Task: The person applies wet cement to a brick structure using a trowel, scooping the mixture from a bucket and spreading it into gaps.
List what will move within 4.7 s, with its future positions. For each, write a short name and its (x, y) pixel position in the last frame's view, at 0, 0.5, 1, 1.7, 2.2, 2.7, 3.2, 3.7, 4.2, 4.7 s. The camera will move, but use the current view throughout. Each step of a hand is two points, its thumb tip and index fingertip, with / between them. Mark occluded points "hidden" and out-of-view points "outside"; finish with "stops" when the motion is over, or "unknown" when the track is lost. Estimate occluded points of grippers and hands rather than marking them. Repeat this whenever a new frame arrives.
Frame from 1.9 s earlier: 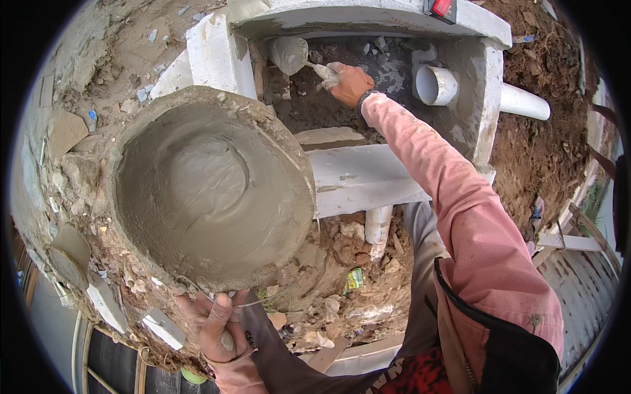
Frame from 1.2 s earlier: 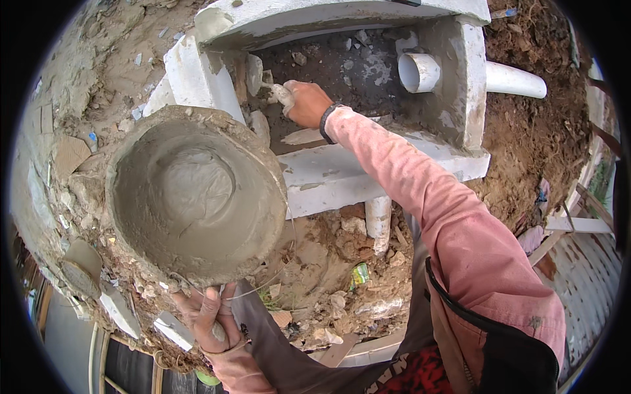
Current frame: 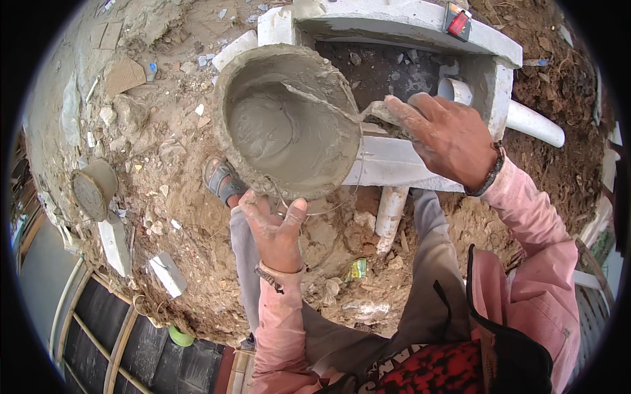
cement-coated bucket: (284, 122) (298, 124) (251, 150) (246, 153) (250, 151) (250, 150) (251, 149) (252, 152) (250, 148) (255, 147)
trowel with wooden handle: (345, 111) (335, 144) (367, 156) (336, 97) (335, 79) (344, 111) (348, 101) (332, 72) (323, 108) (312, 80)
left hand: (304, 204)/(260, 181) (311, 212)/(277, 187) (244, 228)/(212, 200) (238, 231)/(208, 202) (240, 229)/(208, 202) stops
right hand: (420, 136)/(397, 102) (393, 172)/(358, 147) (418, 188)/(409, 156) (356, 125)/(357, 112) (350, 110)/(349, 99) (371, 135)/(370, 122) (370, 127)/(368, 108) (353, 87)/(348, 76) (349, 122)/(349, 112) (322, 98)/(332, 96)

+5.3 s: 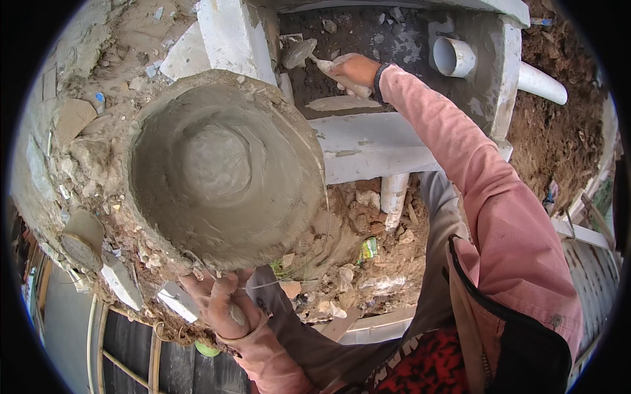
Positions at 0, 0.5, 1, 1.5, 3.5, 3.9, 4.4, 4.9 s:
trowel with wooden handle: (310, 57) (330, 80) (310, 72) (315, 90) (315, 82) (326, 80) (308, 101) (411, 94)
right hand: (329, 67)/(332, 74) (349, 89)/(354, 92) (336, 92)/(335, 75) (336, 104)/(334, 92) (330, 95)/(329, 86) (342, 95)/(338, 87) (336, 104)/(332, 98) (452, 149)/(446, 114)

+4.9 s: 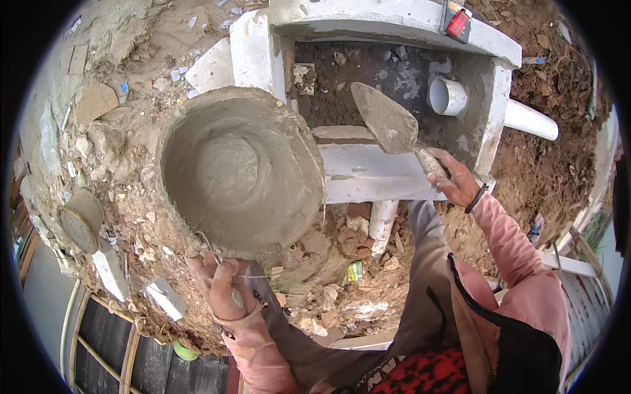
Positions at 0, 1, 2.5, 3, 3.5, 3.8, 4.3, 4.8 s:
cement-coated bucket: (240, 172) (231, 185) (263, 174) (257, 171) (266, 170) (271, 167) (240, 183) (195, 198)
trowel with wooden handle: (397, 130) (335, 81) (294, 158) (278, 189) (303, 143) (304, 167) (292, 228) (359, 142)
left hand: (230, 266)/(197, 236) (225, 269)/(197, 247) (273, 254)/(241, 223) (253, 256)/(213, 236) (264, 250)/(223, 230) (282, 248)/(246, 224) (227, 275)/(197, 246) (201, 286)/(170, 263)
right hand: (430, 179)/(428, 149) (366, 93)/(364, 79) (332, 187)/(320, 174) (327, 216)/(322, 200) (367, 154)/(345, 127) (357, 190)/(332, 168) (350, 231)/(333, 207) (405, 165)/(395, 142)

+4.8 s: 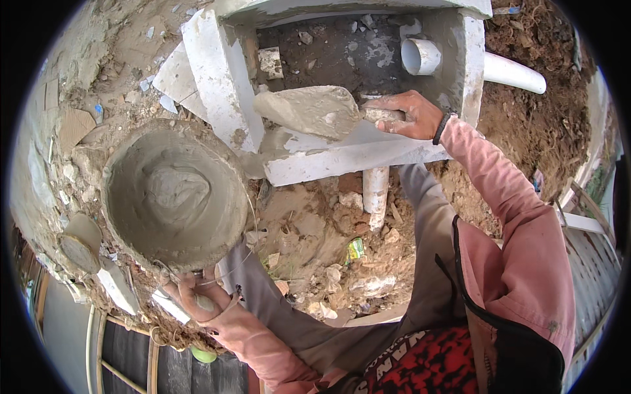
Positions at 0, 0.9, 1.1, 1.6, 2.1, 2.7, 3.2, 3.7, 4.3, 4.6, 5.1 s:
cement-coated bucket: (175, 195) (193, 178) (195, 180) (208, 171) (211, 166) (235, 155) (218, 161) (207, 189) (213, 184) stops
trowel with wooden handle: (327, 112) (288, 81) (274, 94) (281, 79) (336, 93) (263, 150) (281, 200) (310, 85) (282, 80) (261, 89) (271, 71)
left hand: (190, 279)/(160, 263) (200, 266)/(168, 243) (200, 268)/(168, 245) (206, 260)/(177, 236) (212, 257)/(182, 240) (260, 233)/(222, 217) (224, 252)/(192, 234) (206, 272)/(178, 250) stops
right hand: (379, 128)/(365, 107) (304, 103)/(306, 87) (291, 114)/(291, 94) (301, 105)/(299, 84) (389, 145)/(373, 105) (324, 160)/(303, 140) (350, 194)/(323, 172) (348, 104)/(340, 86) (298, 102)/(300, 87) (287, 112)/(286, 91) (298, 94)/(295, 77)

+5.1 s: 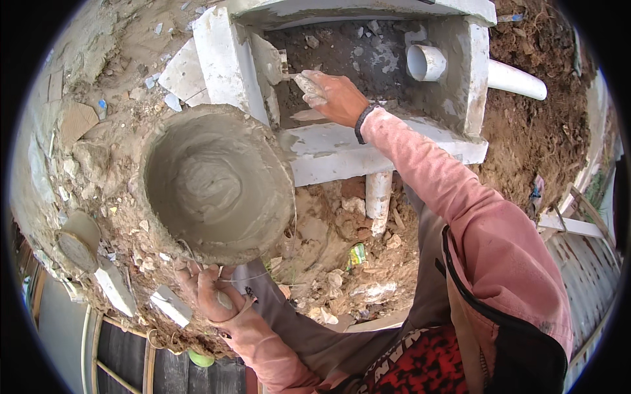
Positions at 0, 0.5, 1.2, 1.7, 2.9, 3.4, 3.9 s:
cement-coated bucket: (216, 184) (217, 183) (216, 183) (217, 183) (235, 177) stops
trowel with wooden handle: (280, 71) (292, 136) (278, 61) (290, 75) (246, 181) (252, 193) (276, 168)
left hand: (209, 270)/(183, 250) (209, 269)/(182, 248) (211, 268)/(185, 247) (209, 269)/(182, 247) (230, 257)/(196, 232) (230, 247)/(199, 224) (224, 246)/(195, 224)
right hand: (306, 95)/(303, 77) (326, 141)/(316, 127) (302, 78)/(300, 59) (313, 95)/(309, 81) (280, 205)/(267, 194) (306, 201)/(288, 180) (324, 178)/(299, 156)

